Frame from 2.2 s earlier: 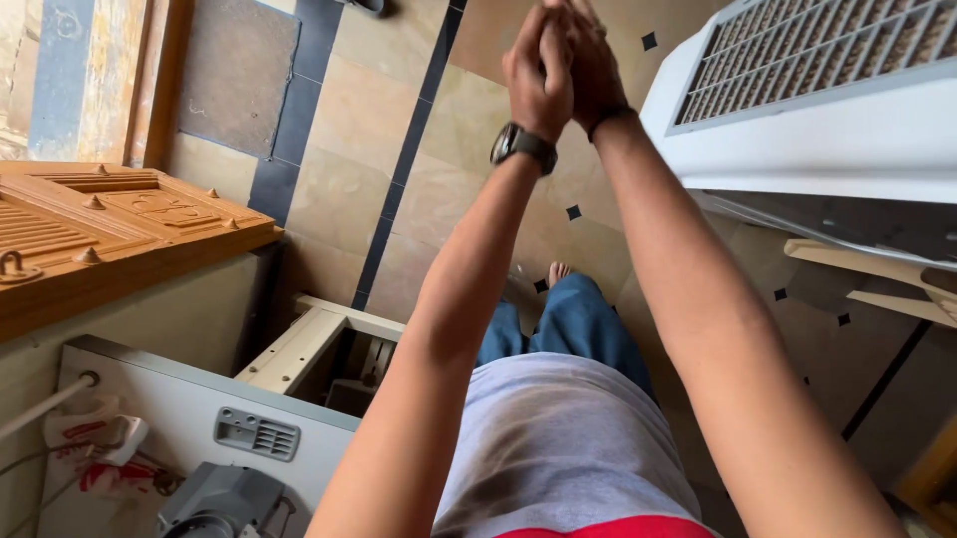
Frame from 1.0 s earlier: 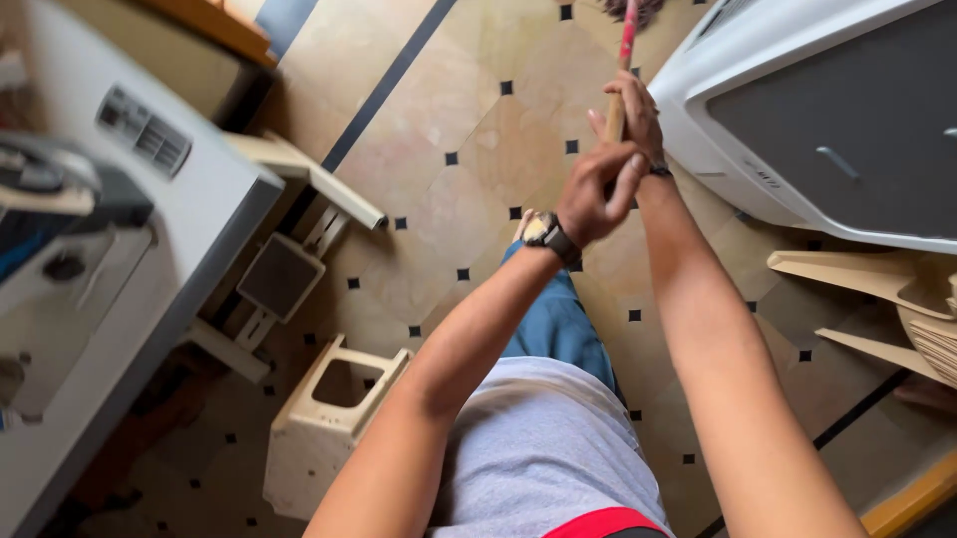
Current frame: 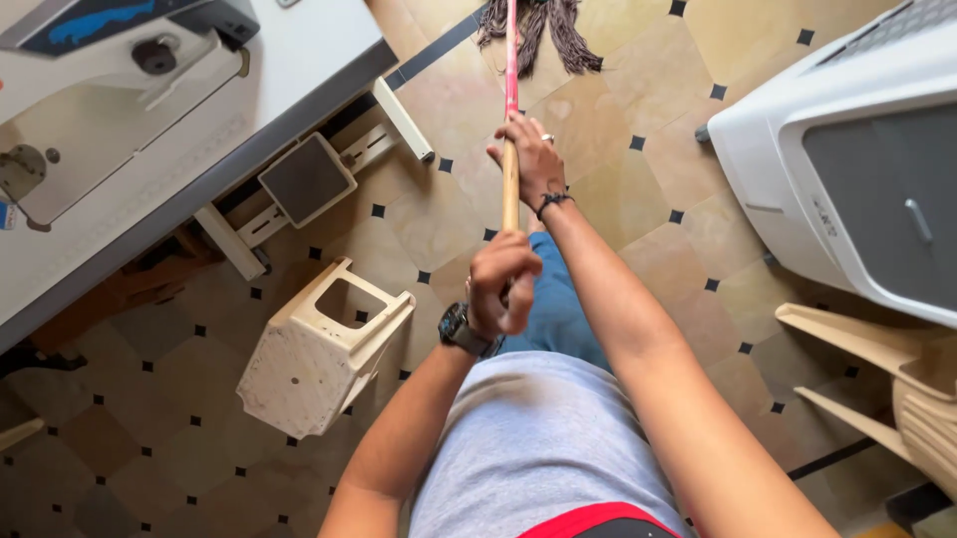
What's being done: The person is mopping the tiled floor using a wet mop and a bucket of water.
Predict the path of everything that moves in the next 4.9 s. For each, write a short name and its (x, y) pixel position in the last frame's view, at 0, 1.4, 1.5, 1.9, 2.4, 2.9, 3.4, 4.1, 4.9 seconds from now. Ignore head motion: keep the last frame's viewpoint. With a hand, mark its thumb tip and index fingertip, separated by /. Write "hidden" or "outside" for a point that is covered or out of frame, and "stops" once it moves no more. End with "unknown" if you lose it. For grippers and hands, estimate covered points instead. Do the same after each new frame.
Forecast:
string mop with pink and wooden handle: (511, 111) (529, 39) (513, 22) outside outside (503, 131) (460, 359) (679, 511) outside
left hand: (528, 276)/(533, 274) (662, 225)/(678, 196) (638, 189)/(651, 164) (588, 62)/(601, 38) (625, 60)/(640, 54) (531, 299)/(550, 290) outside outside outside
right hand: (491, 150)/(502, 137) (503, 129)/(534, 126) (494, 113)/(522, 108) (473, 23)/(498, 25) outside (468, 149)/(492, 161) (427, 329)/(443, 339) (633, 437)/(635, 456) (421, 476)/(426, 490)

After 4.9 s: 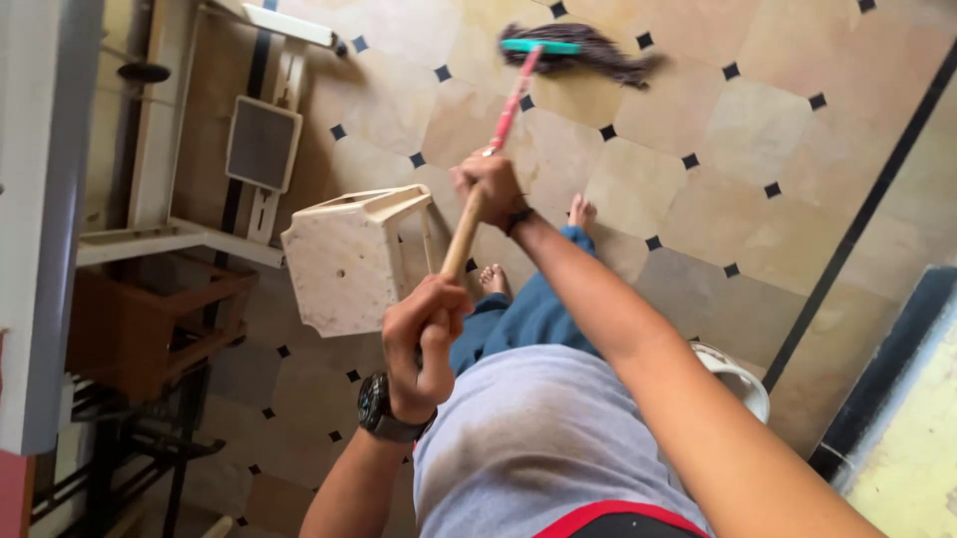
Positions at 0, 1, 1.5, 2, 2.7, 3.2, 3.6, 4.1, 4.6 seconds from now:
string mop with pink and wooden handle: (496, 143) (528, 199) (641, 230) (675, 209) (795, 62) (735, 171) (641, 215) (559, 117) outside
left hand: (448, 315)/(470, 308) (427, 346)/(453, 334) (546, 351)/(563, 354) (654, 403)/(666, 393) (787, 189)/(796, 186) (760, 333)/(785, 321) (723, 393)/(733, 373) (588, 282)/(593, 260) outside
right hand: (458, 169)/(476, 184) (467, 225)/(482, 241) (563, 235)/(581, 257) (587, 241)/(613, 254) (714, 153)/(737, 121) (632, 252)/(669, 253) (590, 314)/(619, 305) (504, 217)/(524, 219) (339, 24)/(374, 29)

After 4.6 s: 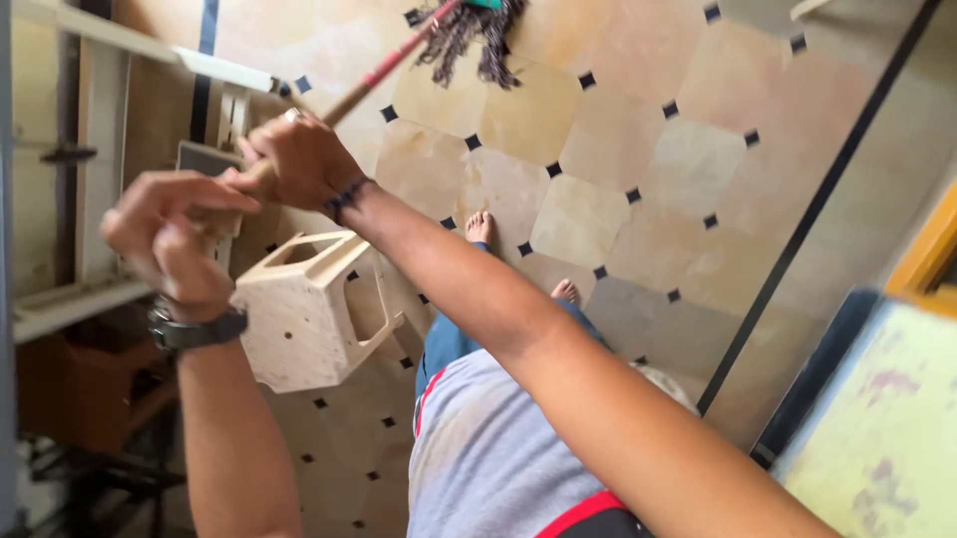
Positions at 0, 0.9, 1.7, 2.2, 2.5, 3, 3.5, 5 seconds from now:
string mop with pink and wooden handle: (366, 84) (759, 176) (834, 432) (675, 342) (492, 309) (330, 427) (507, 497) (420, 513)
left hand: (179, 205)/(215, 186) (668, 95)/(665, 95) (823, 466)/(817, 467) (628, 425)/(607, 447) (434, 529)/outside outside outside outside
right hand: (228, 176)/(268, 167) (644, 77)/(629, 117) (779, 385)/(789, 400) (646, 282)/(654, 276) (472, 263)/(478, 251) (343, 391)/(348, 386) (446, 440)/(459, 444) (428, 440)/(438, 420)

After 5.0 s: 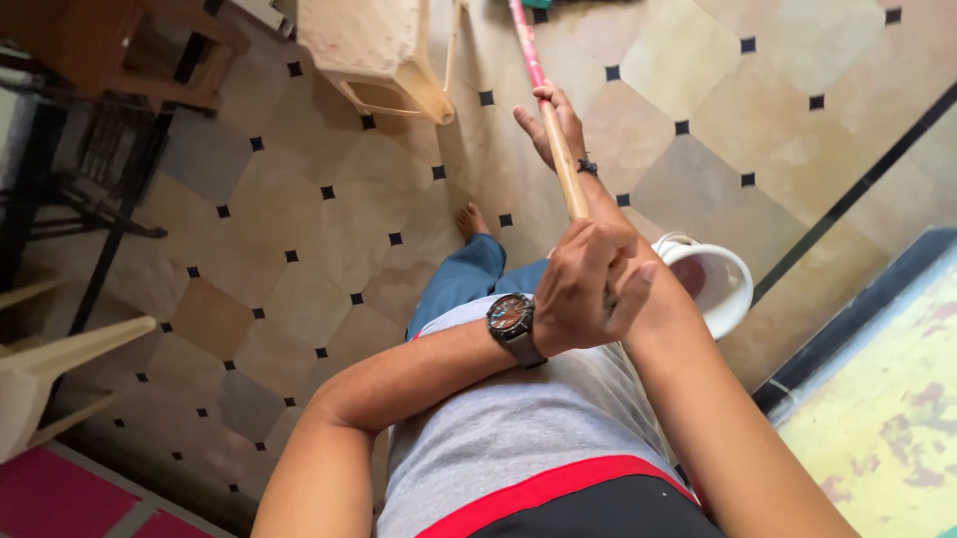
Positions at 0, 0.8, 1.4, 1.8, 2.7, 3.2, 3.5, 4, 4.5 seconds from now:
string mop with pink and wooden handle: (538, 84) outside outside outside outside outside outside outside outside
left hand: (646, 264)/(630, 254) (599, 5)/(581, 18) outside outside outside outside outside outside outside
right hand: (519, 111)/(536, 95) outside outside outside outside outside outside outside outside

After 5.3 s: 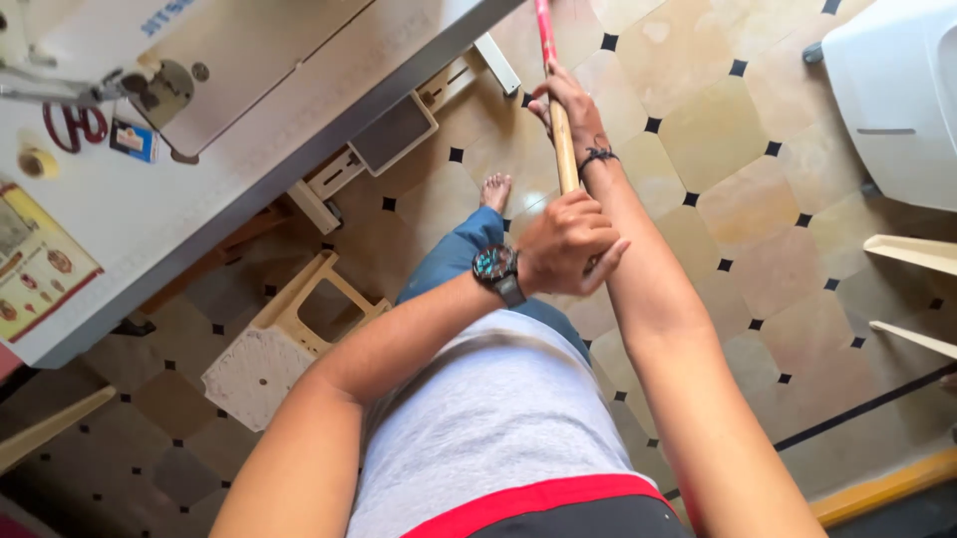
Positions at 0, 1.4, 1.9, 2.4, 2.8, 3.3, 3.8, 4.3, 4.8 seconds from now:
string mop with pink and wooden handle: (550, 63) (649, 19) (687, 152) (666, 400) outside outside outside outside outside
left hand: (623, 242)/(596, 255) (584, 172)/(546, 191) (623, 280)/(594, 273) (588, 507)/(567, 490) outside outside outside outside outside
right hand: (528, 105)/(539, 94) (522, 116)/(543, 141) (589, 174)/(606, 200) (583, 376)/(589, 398) (545, 470)/(545, 490) outside outside outside outside

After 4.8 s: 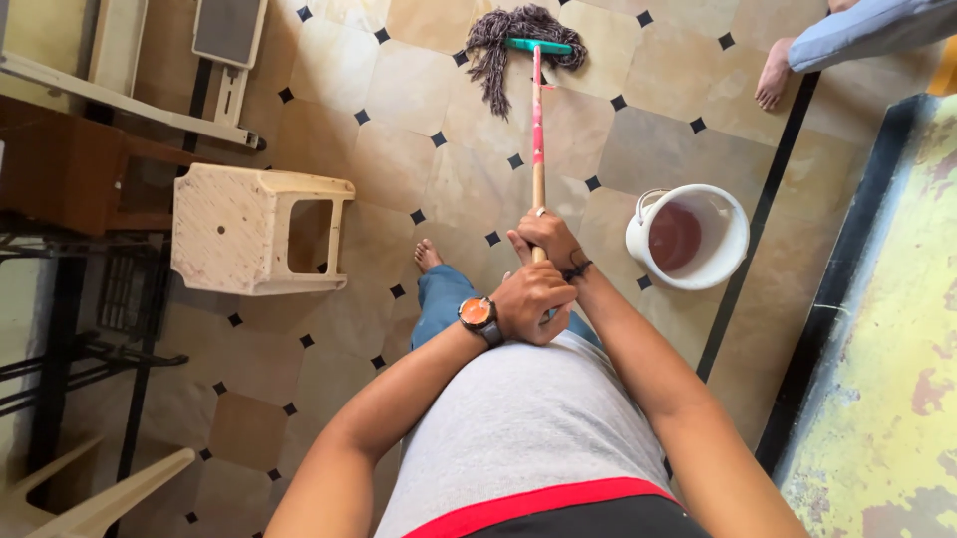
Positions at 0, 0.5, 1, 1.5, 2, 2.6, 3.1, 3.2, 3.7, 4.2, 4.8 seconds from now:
string mop with pink and wooden handle: (538, 163) (491, 206) (503, 173) (520, 150) (509, 164) (448, 180) (356, 112) (340, 124) (245, 45) (233, 41) outside
left hand: (566, 308)/(560, 307) (632, 449)/(606, 448) (595, 306)/(571, 315) (606, 244)/(586, 253) (590, 266)/(582, 273) (542, 286)/(531, 293) (455, 205)/(441, 219) (425, 209)/(413, 220) (333, 96)/(328, 118) (335, 105)/(329, 117) (354, 11)/(346, 32)
right hand: (511, 228)/(532, 240) (492, 312)/(517, 300) (493, 266)/(528, 264) (541, 204)/(541, 210) (575, 233)/(569, 233) (468, 235)/(493, 238) (395, 188)/(421, 190) (383, 190)/(408, 190) (303, 134)/(320, 131) (298, 109)/(310, 108) (292, 24)/(309, 17)

